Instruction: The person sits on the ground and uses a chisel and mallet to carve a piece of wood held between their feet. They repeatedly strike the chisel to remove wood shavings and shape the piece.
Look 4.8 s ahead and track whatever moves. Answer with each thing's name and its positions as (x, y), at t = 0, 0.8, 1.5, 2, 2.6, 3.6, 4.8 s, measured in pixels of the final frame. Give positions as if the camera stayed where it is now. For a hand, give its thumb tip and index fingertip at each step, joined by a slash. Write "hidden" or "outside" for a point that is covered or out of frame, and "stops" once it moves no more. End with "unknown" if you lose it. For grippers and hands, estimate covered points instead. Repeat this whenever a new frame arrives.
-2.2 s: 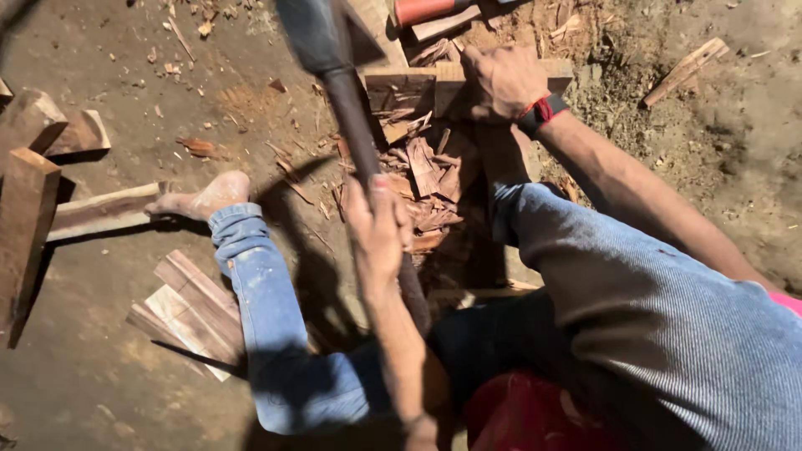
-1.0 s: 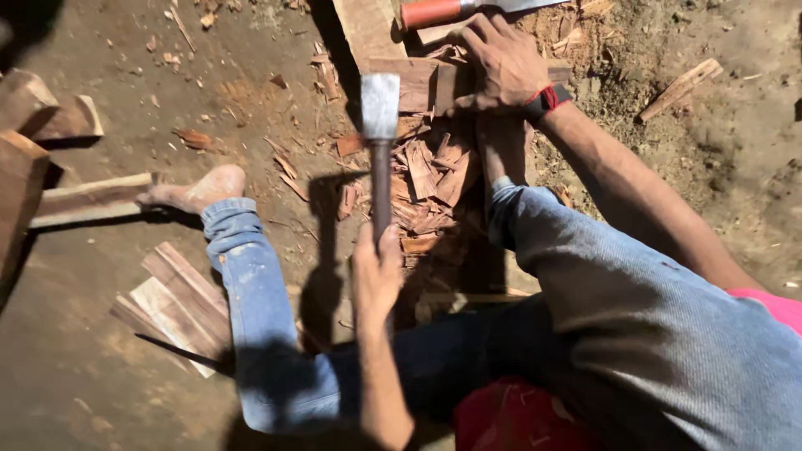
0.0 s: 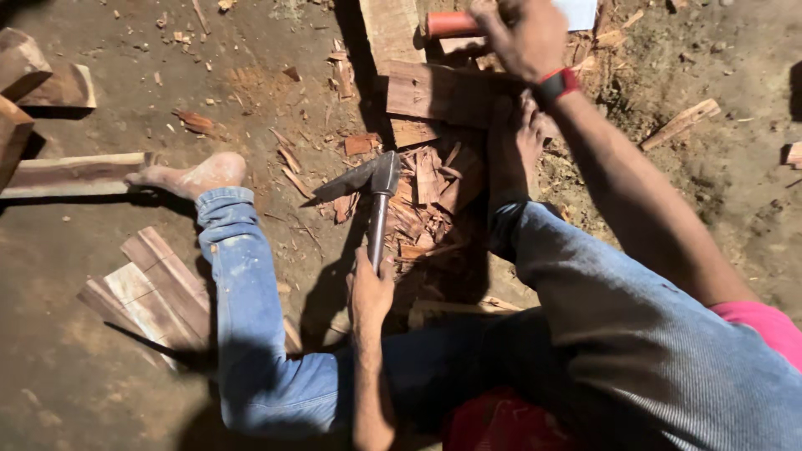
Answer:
adze with dark wooden handle: (378, 219) (381, 217) (382, 215) (380, 217) (367, 206) (396, 133) (392, 123)
left hand: (389, 258)/(370, 249) (394, 251)/(372, 242) (395, 249)/(375, 241) (392, 253)/(369, 241) (377, 244)/(370, 240) (402, 173)/(407, 175) (403, 166)/(407, 172)

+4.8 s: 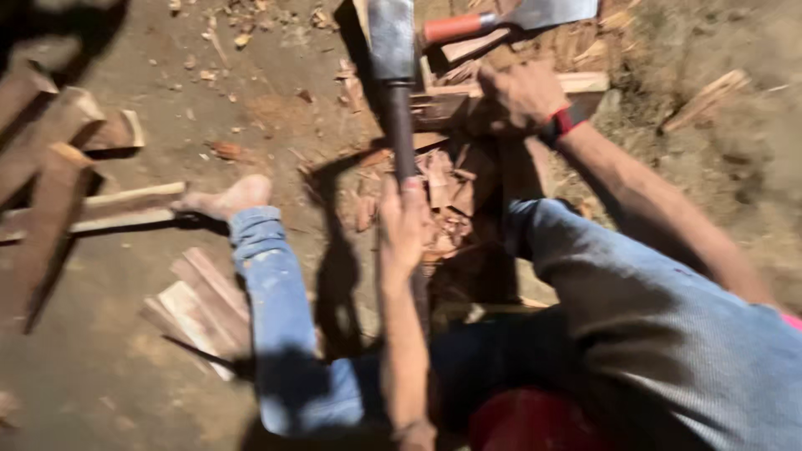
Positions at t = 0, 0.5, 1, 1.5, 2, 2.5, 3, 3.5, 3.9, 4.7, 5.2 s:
adze with dark wooden handle: (401, 132) (406, 144) (386, 128) (321, 107) (198, 97) (282, 93) (368, 113) (383, 133) (347, 115) (400, 155) (393, 159)
left hand: (415, 172)/(421, 177) (414, 173)/(420, 178) (400, 176)/(405, 179) (363, 196)/(377, 181) (316, 231)/(342, 199) (334, 208)/(354, 190) (372, 186)/(383, 186) (396, 172)/(407, 184) (371, 187)/(385, 185) (410, 192)/(417, 202) (406, 199)/(416, 203)
right hand: (495, 98)/(480, 61) (498, 121)/(485, 66) (494, 117)/(489, 70) (494, 129)/(492, 72) (496, 133)/(496, 76) (497, 118)/(495, 76) (500, 122)/(495, 68) (500, 105)/(483, 71) (494, 127)/(497, 72) (503, 104)/(494, 68) (504, 121)/(502, 66)

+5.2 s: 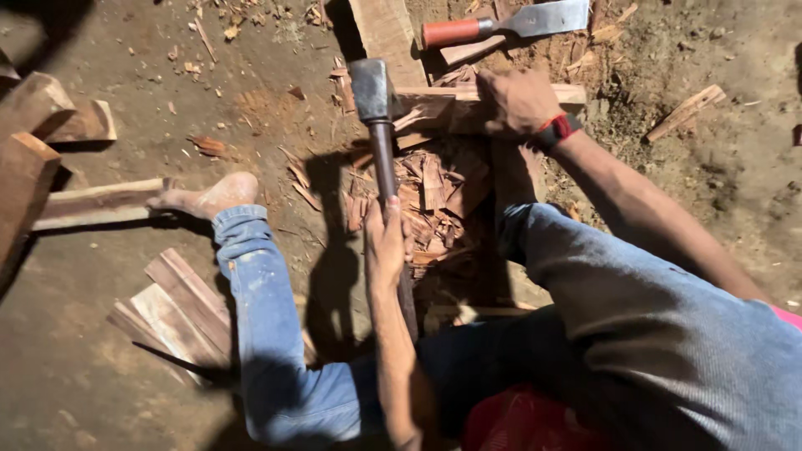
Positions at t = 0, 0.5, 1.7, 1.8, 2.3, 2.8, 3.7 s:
adze with dark wooden handle: (383, 160) (345, 125) (312, 87) (408, 139) (309, 102) (247, 97) (378, 119)
left hand: (396, 201)/(406, 205) (378, 199)/(383, 186) (368, 186)/(377, 176) (407, 174)/(412, 182) (364, 195)/(373, 186) (323, 208)/(349, 192) (405, 183)/(409, 191)
right hand: (491, 127)/(490, 73) (484, 131)/(479, 69) (498, 95)/(487, 83) (497, 95)/(486, 78) (498, 102)/(489, 80) (489, 129)/(488, 74) (486, 126)/(494, 72)

